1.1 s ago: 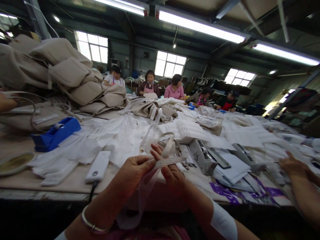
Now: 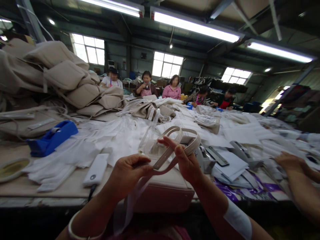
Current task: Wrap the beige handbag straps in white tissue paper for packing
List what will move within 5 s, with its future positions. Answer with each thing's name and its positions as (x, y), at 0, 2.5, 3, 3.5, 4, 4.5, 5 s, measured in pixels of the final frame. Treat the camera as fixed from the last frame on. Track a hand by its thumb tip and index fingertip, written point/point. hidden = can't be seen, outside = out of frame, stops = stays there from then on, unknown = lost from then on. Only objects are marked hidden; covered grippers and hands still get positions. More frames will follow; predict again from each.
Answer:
beige zippered handbag with straps: (162, 187) (143, 198) (146, 200) (154, 192) (158, 191) (159, 189) (161, 187)
white tissue strap sleeve: (129, 203) (115, 221) (121, 207) (121, 209) (127, 201) (133, 192) (131, 189)
left hand: (153, 168)/(150, 163) outside (138, 177)/(144, 173) (136, 176)/(136, 187) (138, 174)/(140, 182) (139, 168)/(140, 178) (143, 159)/(143, 170)
right hand: (175, 147)/(163, 139) (142, 172)/(138, 163) (139, 177)/(132, 168) (157, 144)/(144, 146) (161, 139)/(145, 142) (160, 138)/(146, 142) (160, 134)/(148, 138)

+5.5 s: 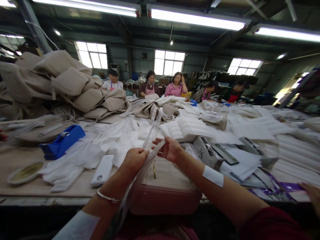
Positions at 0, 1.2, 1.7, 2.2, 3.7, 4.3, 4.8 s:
white tissue strap sleeve: (136, 180) (136, 174) (137, 172) (137, 171) (139, 167) (138, 171) (138, 173)
left hand: (150, 150)/(149, 159) (155, 145)/(155, 149) unknown
right hand: (165, 136)/(156, 140) (167, 142)/(163, 138) (163, 145)/(158, 144) (165, 148)/(164, 148) (166, 147)/(163, 146) (167, 149)/(167, 151) (167, 146)/(167, 148)

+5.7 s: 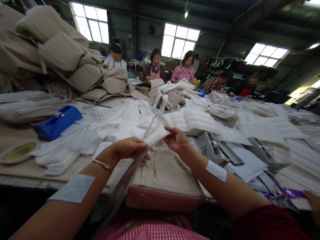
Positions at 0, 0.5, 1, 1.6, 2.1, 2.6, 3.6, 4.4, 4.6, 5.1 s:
beige zippered handbag with straps: (165, 177) (163, 186) (164, 192) (167, 199) (166, 205) (170, 202) (169, 198) stops
white tissue strap sleeve: (135, 167) (129, 178) (134, 186) (149, 187) (153, 194) (154, 176) (158, 165) (167, 166) (169, 163) (169, 172)
left hand: (148, 145)/(150, 152) (155, 148)/(152, 151) (159, 146)/(153, 148) (166, 180)/(165, 177) (168, 166)/(165, 164) (177, 154)/(177, 168) (163, 158)/(158, 166) (179, 153)/(170, 159) (181, 155)/(173, 160) (176, 157)/(167, 162)
right hand: (167, 128)/(168, 127) (163, 136)/(163, 141) (171, 151)/(167, 140) (174, 118)/(175, 117) (164, 130)/(163, 130) (174, 120)/(174, 120) (180, 116)/(183, 112) (175, 126)/(175, 123) (174, 128)/(174, 127) (175, 133)/(175, 134)

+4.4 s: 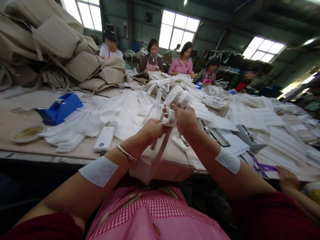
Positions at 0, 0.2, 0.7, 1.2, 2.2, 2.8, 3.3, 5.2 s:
white tissue strap sleeve: (164, 137) (166, 134) (165, 141) (165, 140) (169, 135) (173, 125) (174, 123) (151, 114)
left hand: (173, 126)/(166, 131) (175, 127)/(168, 132) (171, 129)/(163, 133) (171, 129)/(164, 134) (165, 108)/(164, 123) (168, 121)/(169, 130) (168, 124)/(167, 132) (137, 132)/(137, 139)
right hand: (171, 104)/(171, 102) (170, 105)/(170, 105) (170, 110)/(171, 112) (171, 112)/(177, 117) (165, 124)/(163, 125) (167, 112)/(171, 119) (166, 116)/(169, 124) (167, 98)/(168, 97)

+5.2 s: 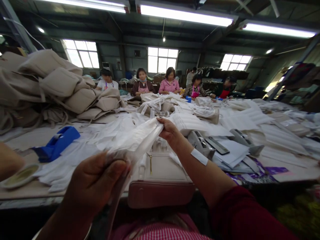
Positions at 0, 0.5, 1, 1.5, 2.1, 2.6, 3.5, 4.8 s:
beige zippered handbag with straps: (161, 177) (162, 176) (161, 176) (161, 179) (163, 175) (164, 168) (161, 171) (160, 175)
white tissue strap sleeve: (140, 139) (103, 156) (131, 128) (165, 131) (159, 129) (150, 123) (151, 127) hidden
white foam packing sheet: hidden hidden hidden hidden hidden (189, 119) (185, 119) (153, 153)
right hand: (155, 119)/(156, 118) (160, 126)/(158, 126) (169, 127)/(162, 131) (165, 138)/(162, 140) (163, 133)/(159, 137) (178, 137)/(176, 137) (199, 115)/(197, 112) (182, 158)/(181, 150)

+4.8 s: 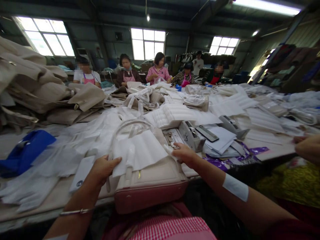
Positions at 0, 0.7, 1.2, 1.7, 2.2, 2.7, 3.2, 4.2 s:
beige zippered handbag with straps: (150, 175) (150, 176) (149, 181) (150, 183) (144, 184) (148, 183) (147, 184) (142, 190)
white tissue strap sleeve: hidden (134, 128) (131, 133) (129, 133) (128, 133) (134, 151) (131, 148) (142, 159)
white foam packing sheet: (140, 152) (150, 159) (151, 173) (151, 176) (153, 177) stops
beige flap handbag with gold clasp: (86, 100) (86, 100) (86, 100) (86, 100) (86, 100) (86, 100) (86, 100) (52, 184)
right hand: (172, 154)/(172, 144) (171, 158)/(174, 159) (175, 173)/(182, 176) (174, 178)/(184, 184) (154, 154)/(155, 160) (135, 186)/(147, 193) (149, 147)/(148, 150) (139, 159)/(142, 163)

